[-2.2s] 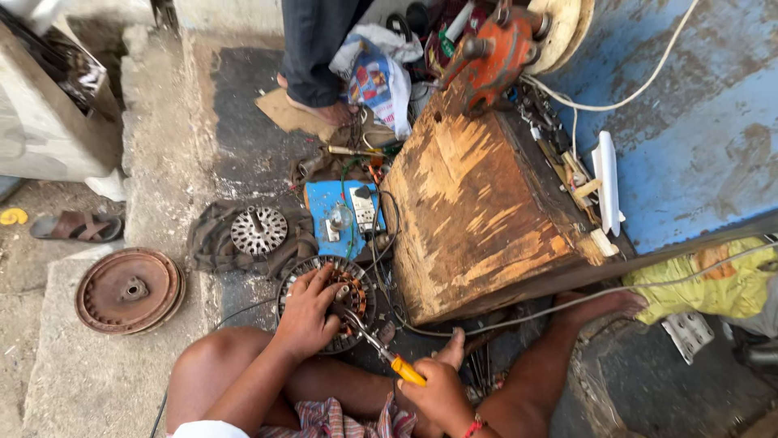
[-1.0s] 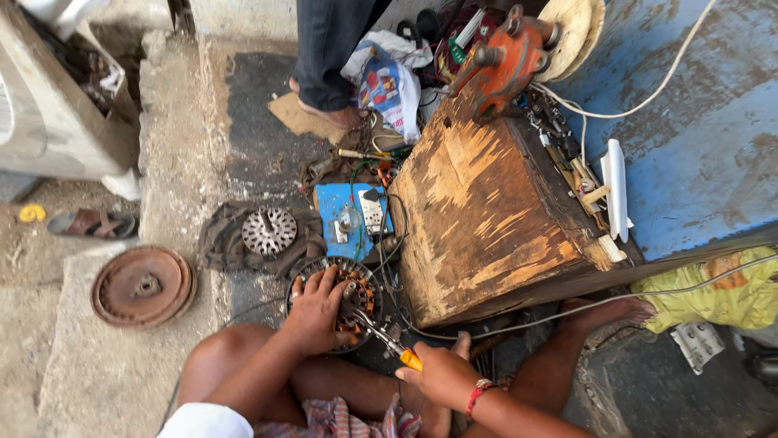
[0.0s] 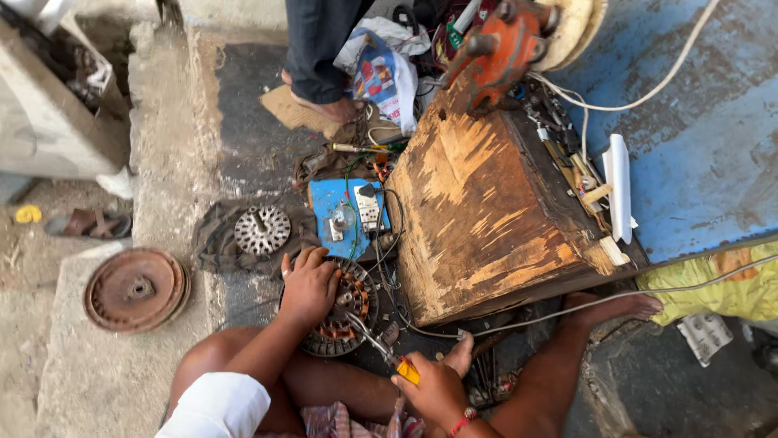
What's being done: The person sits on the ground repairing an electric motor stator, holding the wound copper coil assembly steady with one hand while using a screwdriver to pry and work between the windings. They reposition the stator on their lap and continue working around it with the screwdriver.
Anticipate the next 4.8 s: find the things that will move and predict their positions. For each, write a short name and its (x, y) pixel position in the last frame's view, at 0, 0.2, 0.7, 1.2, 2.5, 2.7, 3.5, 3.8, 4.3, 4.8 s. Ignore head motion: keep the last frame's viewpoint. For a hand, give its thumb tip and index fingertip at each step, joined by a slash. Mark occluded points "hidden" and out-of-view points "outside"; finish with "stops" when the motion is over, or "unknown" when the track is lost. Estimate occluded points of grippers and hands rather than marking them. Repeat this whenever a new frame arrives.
copper-wound motor stator: (338, 307) (338, 305) (338, 307) (331, 309) (334, 312) (333, 311) (330, 312) (324, 310) (322, 306) (331, 304)
snips with yellow and red handles: (390, 356) (388, 355) (384, 356) (381, 358) (384, 356) (380, 357) (380, 357) (373, 353) (377, 350) (381, 353)
left hand: (335, 271)/(332, 269) (335, 269)/(330, 264) (334, 271)/(328, 265) (336, 259)/(323, 262) (330, 258)/(319, 265) (332, 258)/(321, 263) (330, 258)/(321, 261) (325, 257)/(316, 258) (325, 256)/(318, 256) (329, 275)/(323, 267)
right hand: (393, 378)/(407, 361) (391, 376)/(404, 357) (386, 377)/(399, 355) (389, 380)/(398, 364) (386, 373)/(398, 356) (382, 374)/(395, 357) (379, 371)/(390, 354) (375, 369)/(386, 358) (379, 369)/(389, 352) (383, 377)/(397, 372)

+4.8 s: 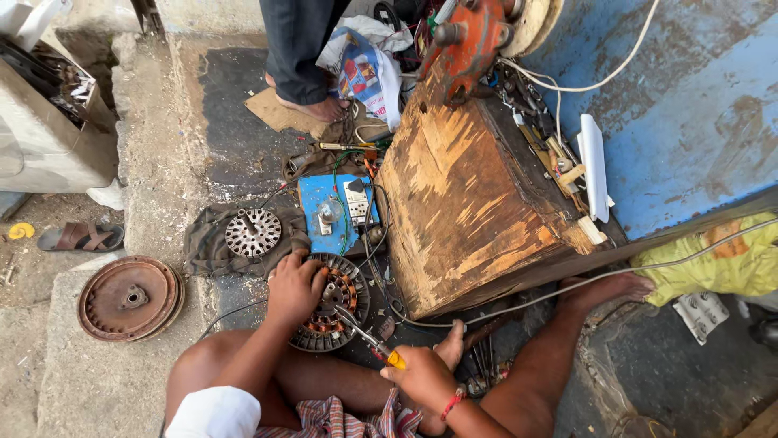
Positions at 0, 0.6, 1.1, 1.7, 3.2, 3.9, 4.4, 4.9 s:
snips with yellow and red handles: (381, 348) (378, 344) (378, 347) (383, 349) (383, 347) (385, 348) (388, 336) (388, 327)
right hand: (384, 372)/(399, 366) (381, 363)/(397, 355) (380, 368)/(399, 361) (397, 383)/(398, 378) (403, 382)/(396, 357) (402, 374)/(412, 347) (410, 354)/(415, 342) (406, 347)/(412, 333)

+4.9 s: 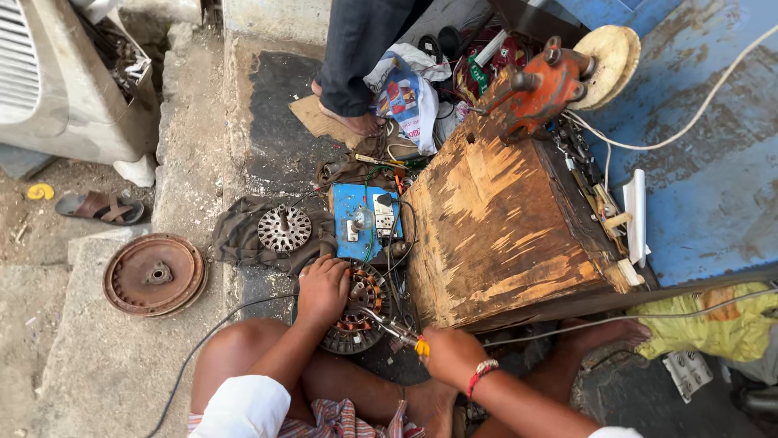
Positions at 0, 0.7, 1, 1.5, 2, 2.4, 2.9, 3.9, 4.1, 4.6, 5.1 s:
copper-wound motor stator: (354, 299) (352, 313) (351, 315) (350, 311) stops
snips with yellow and red handles: (407, 336) (408, 355) (398, 368) (385, 370) (398, 350) (405, 340) (406, 349) (409, 341) (409, 337) (411, 323) (403, 354)
left hand: (346, 271)/(347, 261) (371, 296)/(366, 285) (366, 297)/(365, 290) (365, 304)/(366, 288) (359, 289)/(359, 285) (361, 289)/(362, 285) (370, 300)/(360, 277) (371, 336)/(349, 287) (373, 334)/(347, 286) (374, 327)/(343, 281) (366, 342)/(353, 285)
right hand: (423, 357)/(429, 344) (420, 378)/(424, 360) (399, 389)/(415, 379) (383, 381)/(395, 368) (409, 371)/(418, 358) (424, 362)/(430, 352) (413, 375)/(428, 363) (422, 372)/(437, 365) (427, 367)/(445, 364) (428, 354)/(452, 343) (412, 380)/(419, 374)

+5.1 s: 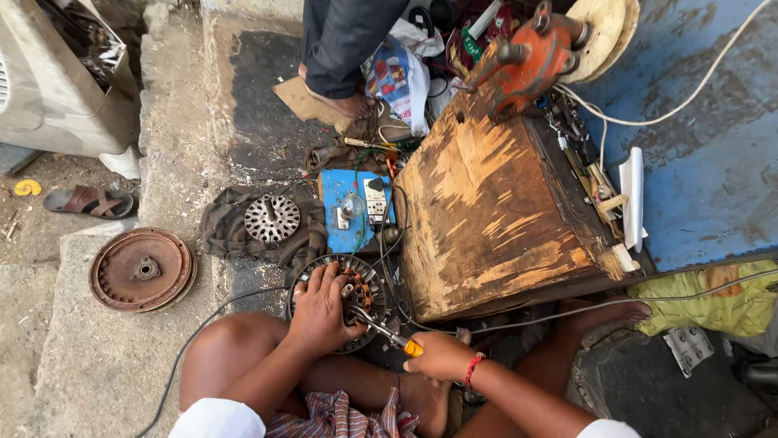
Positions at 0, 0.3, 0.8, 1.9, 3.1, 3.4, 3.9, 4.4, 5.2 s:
snips with yellow and red handles: (399, 341) (395, 344) (393, 343) (387, 347) (384, 351) (384, 352) (383, 351) (383, 350) (400, 337)
left hand: (360, 331)/(345, 274) (357, 338)/(344, 264) (355, 337)/(349, 266) (348, 336)/(345, 269) (348, 288)/(340, 272) (348, 291)/(342, 269) (347, 296)/(339, 267) (350, 286)/(342, 263) (354, 337)/(354, 269)
right hand: (408, 367)/(415, 360) (398, 364)/(401, 344) (392, 362)/(401, 350) (384, 358)/(404, 356) (381, 366)/(399, 363) (381, 364)/(397, 360) (378, 362)/(391, 351) (388, 374)/(395, 350) (410, 362)/(426, 354)

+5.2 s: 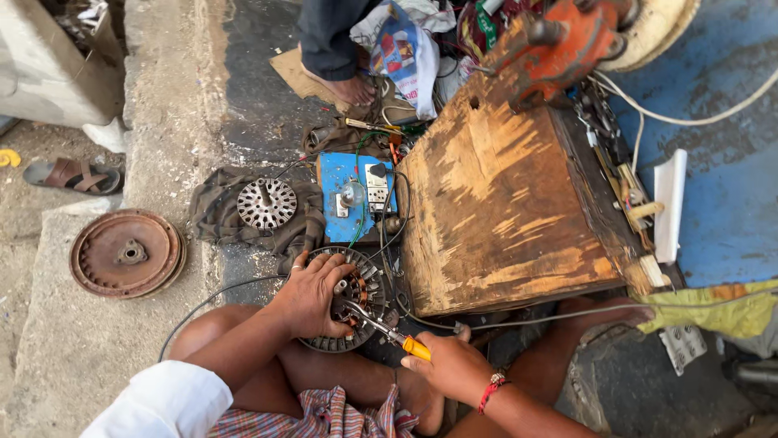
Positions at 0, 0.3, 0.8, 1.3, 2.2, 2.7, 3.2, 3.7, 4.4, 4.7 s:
snips with yellow and red handles: (396, 336) (400, 324) (398, 338) (391, 346) (391, 354) (391, 337) (394, 329) (395, 331) (397, 325) (403, 327)
left hand: (347, 334)/(349, 263) (350, 331)/(346, 260) (353, 332)/(349, 261) (324, 260)/(332, 250) (354, 261)/(335, 271) (343, 254)/(330, 262) (346, 315)/(335, 250) (359, 319)/(332, 257) (360, 317)/(331, 261) (361, 321)/(338, 262)
right hand: (406, 364)/(423, 354) (413, 352)/(430, 341) (408, 370)/(413, 356) (393, 372)/(398, 348) (394, 378)/(400, 361) (397, 365)/(405, 357) (401, 351)/(411, 352) (400, 356)/(418, 355) (404, 354)/(424, 353) (414, 352)/(416, 332)

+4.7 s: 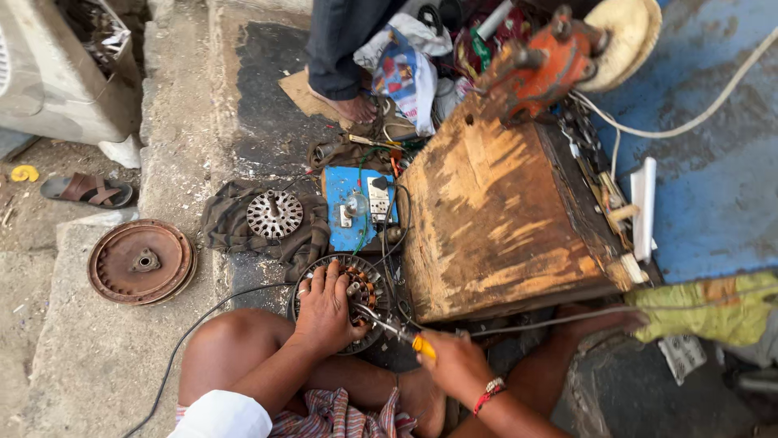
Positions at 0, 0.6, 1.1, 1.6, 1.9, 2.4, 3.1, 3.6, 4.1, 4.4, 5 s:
copper-wound motor stator: (349, 296) (345, 295) (334, 294) (344, 321) (362, 330) (375, 338) (345, 308) stops
snips with yellow and red handles: (406, 335) (429, 353) (438, 357) (417, 359) (435, 339) (418, 305) (376, 262) (390, 314) (407, 338) (411, 366) (407, 382)
left hand: (365, 329)/(343, 271) (364, 328)/(342, 273) (343, 297)/(336, 279) (321, 299)/(353, 295) (336, 304)/(377, 307) (357, 306)/(390, 321) (321, 306)/(304, 289) (334, 307)/(316, 278) (331, 312)/(318, 279) (342, 329)/(326, 282) (398, 392)/(402, 388)
right hand: (417, 359)/(419, 339) (438, 374)/(441, 359) (440, 384)/(430, 382) (424, 391)/(417, 383) (428, 364)/(422, 354) (400, 327)/(407, 323) (365, 293)/(372, 293) (395, 336)/(395, 333) (419, 365)/(427, 359) (428, 395)/(429, 390) (422, 427)/(416, 406)

